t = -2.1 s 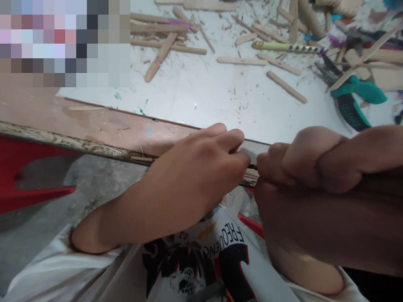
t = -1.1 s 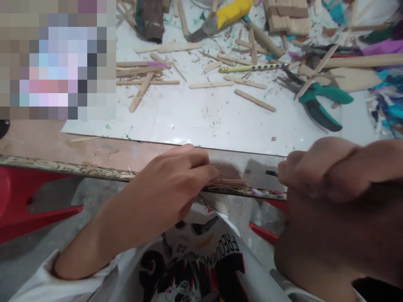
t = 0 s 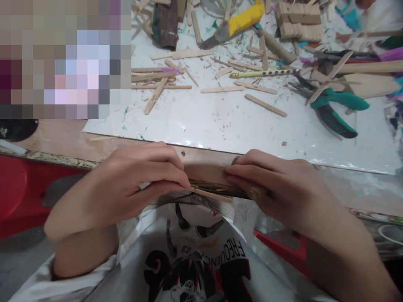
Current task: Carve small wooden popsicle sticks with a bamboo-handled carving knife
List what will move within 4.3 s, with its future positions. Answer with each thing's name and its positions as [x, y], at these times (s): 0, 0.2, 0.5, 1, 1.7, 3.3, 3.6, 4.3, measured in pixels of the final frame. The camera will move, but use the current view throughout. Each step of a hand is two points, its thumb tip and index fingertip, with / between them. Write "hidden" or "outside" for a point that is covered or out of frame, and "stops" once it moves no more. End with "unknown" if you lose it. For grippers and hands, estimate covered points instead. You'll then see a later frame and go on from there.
bamboo-handled carving knife: [253, 190] [249, 189] [250, 190] [329, 179] [240, 183] [256, 227] stops
right hand: [241, 178]/[228, 176] [243, 174]/[229, 174] [243, 172]/[235, 172] [279, 158]/[280, 162] [241, 166]/[230, 167] [248, 217]/[243, 221] unknown

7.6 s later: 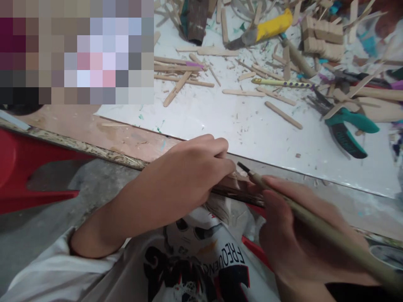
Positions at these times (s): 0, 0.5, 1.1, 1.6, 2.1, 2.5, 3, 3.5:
bamboo-handled carving knife: [309, 218] [308, 224] [308, 231] [336, 230] [329, 212] [324, 200] [297, 227] hidden
small wooden popsicle stick: [234, 188] [234, 187] [232, 191] [230, 183] [231, 184] [231, 183] [226, 183] [238, 177]

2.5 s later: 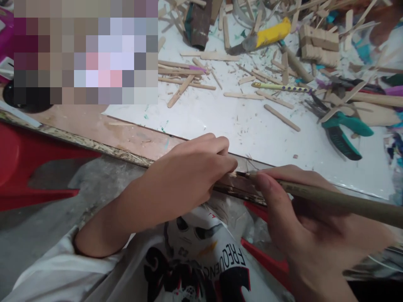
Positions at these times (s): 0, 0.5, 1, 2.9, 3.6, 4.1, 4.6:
bamboo-handled carving knife: [318, 195] [293, 221] hidden [323, 223] [331, 211] [337, 203] [326, 198]
small wooden popsicle stick: [232, 180] [226, 180] [238, 175] [235, 174] stops
right hand: [259, 177]/[259, 180] [246, 186]/[247, 185] unknown

